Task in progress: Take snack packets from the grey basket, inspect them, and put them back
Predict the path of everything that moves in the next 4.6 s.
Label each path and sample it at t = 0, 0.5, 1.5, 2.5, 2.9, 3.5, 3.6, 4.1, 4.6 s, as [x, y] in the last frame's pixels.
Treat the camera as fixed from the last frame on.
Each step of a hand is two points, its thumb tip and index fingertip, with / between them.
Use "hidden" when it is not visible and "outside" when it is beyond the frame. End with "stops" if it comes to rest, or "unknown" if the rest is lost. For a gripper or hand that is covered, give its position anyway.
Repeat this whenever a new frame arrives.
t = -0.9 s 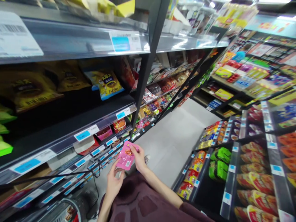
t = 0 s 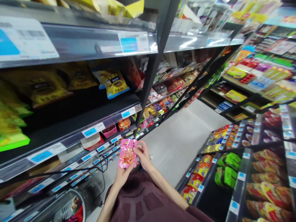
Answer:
pink snack packet: [127, 154] [123, 162] [124, 157] [129, 158] [127, 159] [131, 158] [131, 159] [130, 160] [134, 155]
left hand: [133, 163]/[134, 159] [132, 171]/[133, 172] [129, 167]/[131, 170] [125, 168]/[130, 159] unknown
right hand: [134, 150]/[136, 143] [130, 153]/[130, 159] [132, 150]/[132, 155] [133, 153]/[132, 156] [133, 152]/[131, 151] [135, 151]/[134, 153] [135, 151]/[134, 153] [134, 152]/[133, 153] [136, 149]/[136, 151]

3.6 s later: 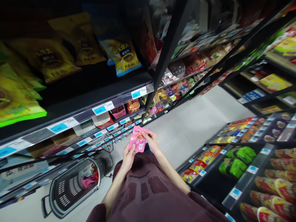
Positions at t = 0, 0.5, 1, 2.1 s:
pink snack packet: [138, 139] [138, 140] [141, 136] [127, 138]
left hand: [135, 144]/[136, 141] [135, 144]/[136, 142] [135, 149]/[141, 141] [125, 143]/[124, 137]
right hand: [143, 133]/[142, 134] [142, 133]/[141, 134] [144, 131]/[143, 132] [131, 138]/[130, 137]

